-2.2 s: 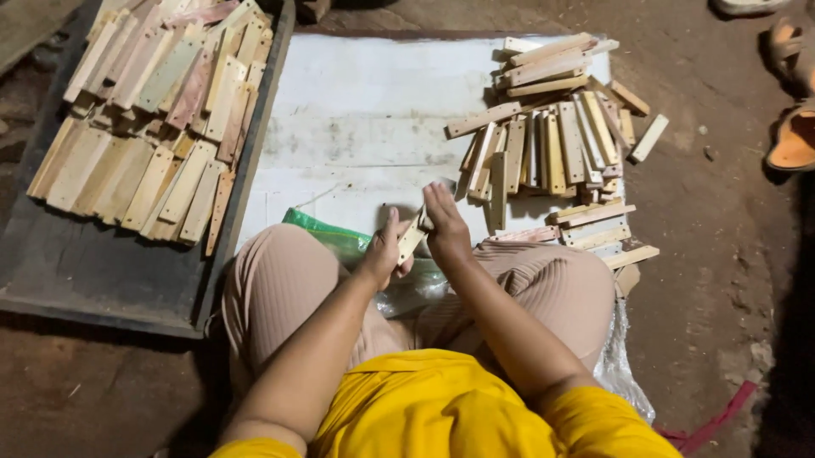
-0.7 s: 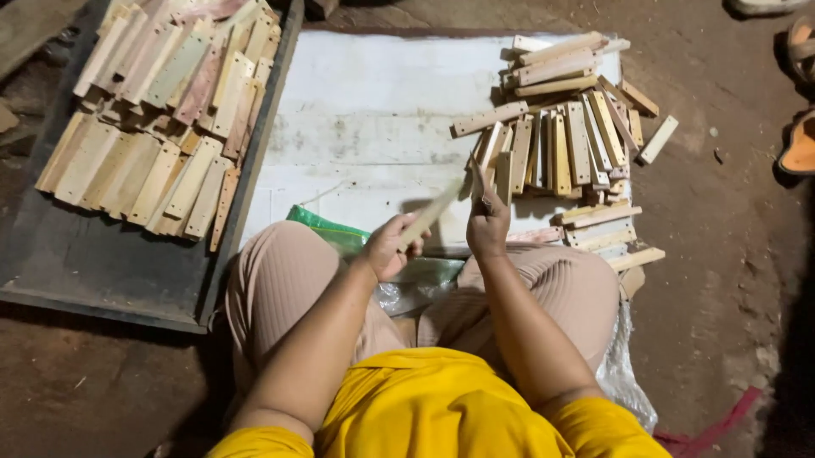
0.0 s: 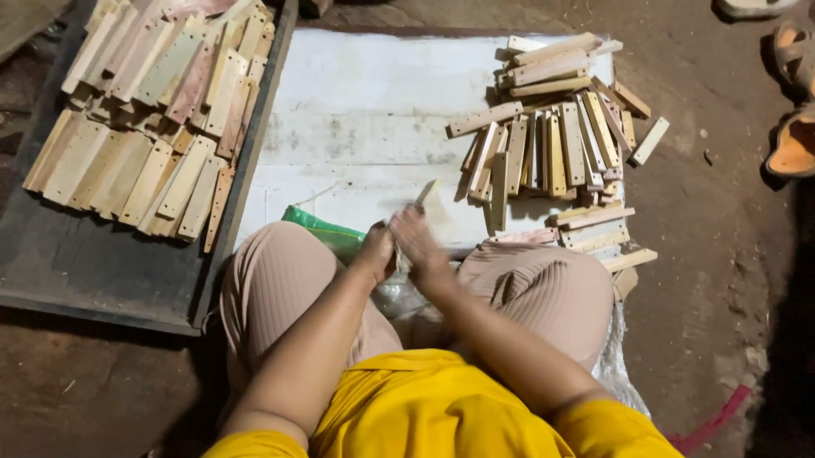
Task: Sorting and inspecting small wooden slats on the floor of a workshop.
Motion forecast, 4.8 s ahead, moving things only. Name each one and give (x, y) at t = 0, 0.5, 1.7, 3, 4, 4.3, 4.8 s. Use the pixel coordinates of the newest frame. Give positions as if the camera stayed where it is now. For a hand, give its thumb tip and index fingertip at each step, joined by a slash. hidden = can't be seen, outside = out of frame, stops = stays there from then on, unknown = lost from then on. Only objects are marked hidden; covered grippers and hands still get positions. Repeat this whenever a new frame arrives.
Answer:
brown sandpaper sheet: (410, 219) (418, 211) (444, 209) (430, 227) (412, 222) (443, 193) (467, 190)
pale greenish wooden slat: (410, 216) (413, 224) (416, 224) (423, 250) (414, 219) (428, 213) (437, 225)
left hand: (406, 216)/(411, 223) (412, 251)/(418, 227) (409, 235)/(405, 235) (421, 254)/(423, 266) (400, 222)/(410, 228) (413, 223)/(428, 227) (417, 222)/(429, 234)
right hand: (421, 262)/(391, 225) (440, 253)/(408, 220) (457, 234)/(425, 201) (439, 207)/(440, 195) (428, 251)/(407, 215) (460, 194)/(455, 190) (459, 191)/(471, 189)

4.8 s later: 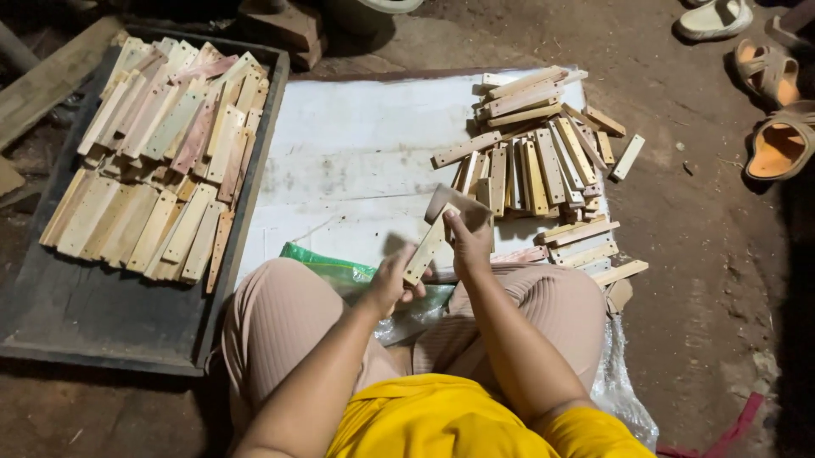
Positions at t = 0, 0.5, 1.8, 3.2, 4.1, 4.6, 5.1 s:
brown sandpaper sheet: (457, 209) (410, 236) (431, 199) (455, 223) (481, 193) (424, 214) (416, 218)
pale greenish wooden slat: (430, 244) (399, 249) (409, 258) hidden (146, 221) stops
tan wooden slat: (466, 149) (466, 149) (466, 149) (466, 149) (401, 215) (400, 249) (399, 250)
left hand: (410, 242)/(423, 253) (402, 256)/(390, 241) (405, 249)/(412, 267) (204, 187)/(155, 168) (385, 221)/(396, 234) (400, 272)/(410, 261) (400, 272)/(409, 265)
right hand: (449, 210)/(461, 207) (426, 235)/(408, 214) (444, 243)/(423, 208) (457, 240)/(453, 213) (474, 202)/(480, 180) (434, 248)/(415, 211) (428, 249)/(416, 205)

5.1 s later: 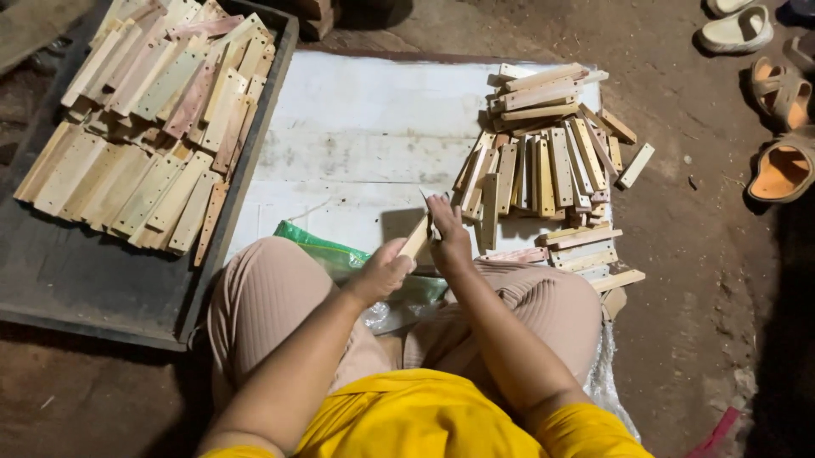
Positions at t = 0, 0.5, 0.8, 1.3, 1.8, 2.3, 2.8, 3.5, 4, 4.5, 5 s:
brown sandpaper sheet: (428, 210) (431, 220) (439, 204) (428, 216) (410, 234) (414, 221) (438, 219) (434, 190) (438, 206) (426, 213) (415, 240)
tan wooden slat: (414, 242) (411, 244) (424, 236) (414, 242) (414, 232) (417, 228) (420, 237) (411, 228) (407, 225) (406, 246) (407, 193)
left hand: (413, 264)/(421, 257) (406, 230)/(412, 261) (416, 231)/(422, 243) (408, 230)/(418, 247) (397, 222)/(412, 234) (405, 226)/(407, 246) (410, 235)/(409, 248) (395, 228)/(401, 254) (389, 219)/(401, 247) (399, 230)/(401, 242) (416, 214)/(409, 224)
right hand: (437, 241)/(429, 196) (440, 249)/(421, 207) (447, 231)/(440, 192) (437, 239)/(425, 199) (411, 264)/(397, 221) (386, 281)/(396, 226) (445, 217)/(433, 215) (439, 225)/(434, 182) (448, 238)/(430, 185) (416, 264)/(392, 226) (399, 244)/(401, 248)

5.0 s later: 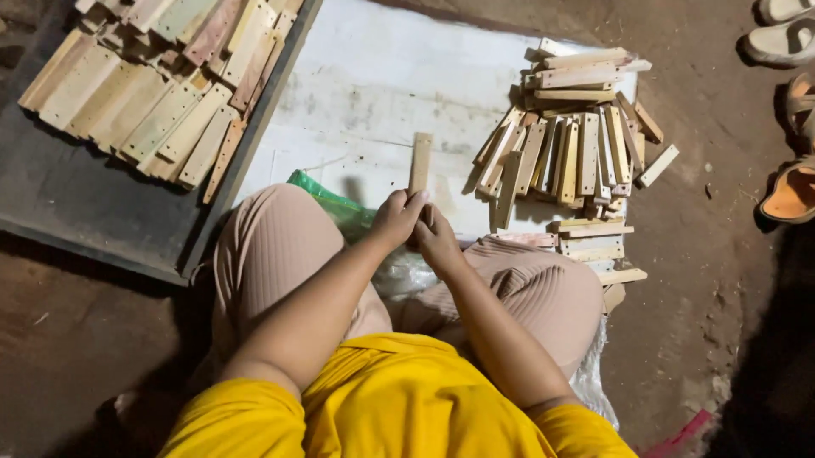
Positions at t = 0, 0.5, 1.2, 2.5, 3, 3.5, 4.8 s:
brown sandpaper sheet: (424, 219) (433, 198) (420, 212) (451, 205) (466, 192) (448, 199) (397, 166)
tan wooden slat: (419, 170) (420, 202) (429, 210) (424, 219) (434, 217) (413, 221) (335, 191)
left hand: (427, 192)/(417, 202) (412, 226)/(417, 224) (423, 229)/(418, 236) (411, 204)/(421, 223) (424, 229)/(419, 206) (415, 230)/(422, 218) (330, 209)/(317, 198)
right hand: (407, 220)/(409, 225) (443, 241)/(424, 192) (428, 264)/(414, 217) (457, 223)/(448, 185) (464, 201)/(452, 181) (451, 232)/(439, 188) (413, 179)/(389, 152)

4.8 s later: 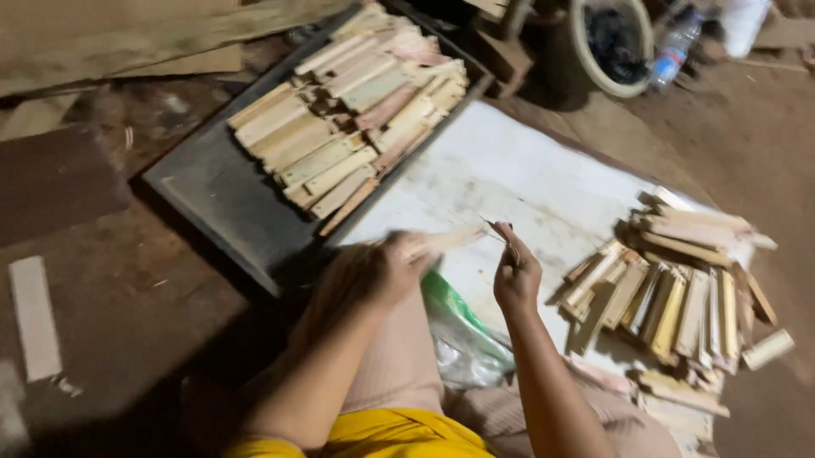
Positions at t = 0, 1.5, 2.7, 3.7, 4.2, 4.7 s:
brown sandpaper sheet: (500, 237) (605, 298) (540, 285) (568, 282) (510, 282) (520, 286)
tan wooden slat: (443, 242) (318, 156) stops
cream wooden slat: (593, 277) (601, 252) (542, 300) (547, 299) (546, 291) (532, 298)
left hand: (433, 256)/(425, 243) (542, 270)/(537, 275) (507, 319)/(504, 315) (505, 309)/(514, 300) (493, 287)/(489, 299) (514, 285)/(509, 298)
right hand: (511, 252)/(498, 223) (589, 304)/(598, 294) (536, 314)/(548, 265) (552, 290)/(562, 275) (494, 329)/(500, 287) (500, 296)/(514, 269)

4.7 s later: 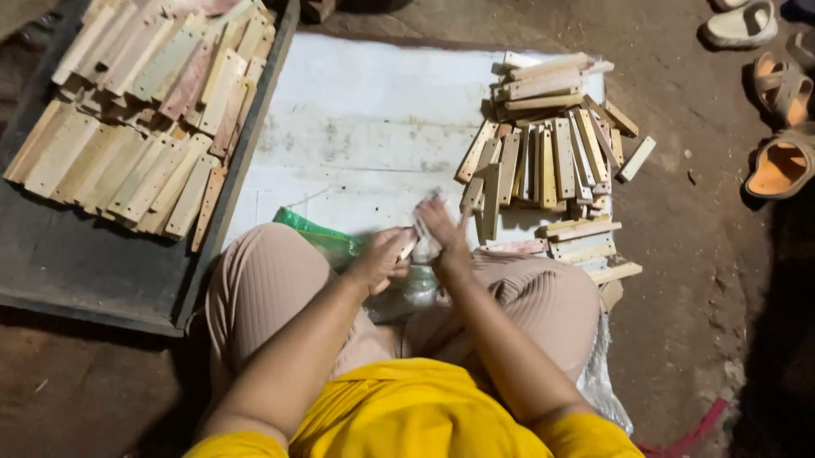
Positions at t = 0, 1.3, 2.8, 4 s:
brown sandpaper sheet: (429, 223) (444, 220) (422, 232) (443, 214)
left hand: (416, 229)/(418, 242) (413, 247)/(415, 241) (410, 253)/(413, 257) (416, 234)/(416, 247)
right hand: (415, 240)/(418, 209) (448, 226)/(437, 209) (430, 281)/(406, 241) (449, 234)/(439, 192)

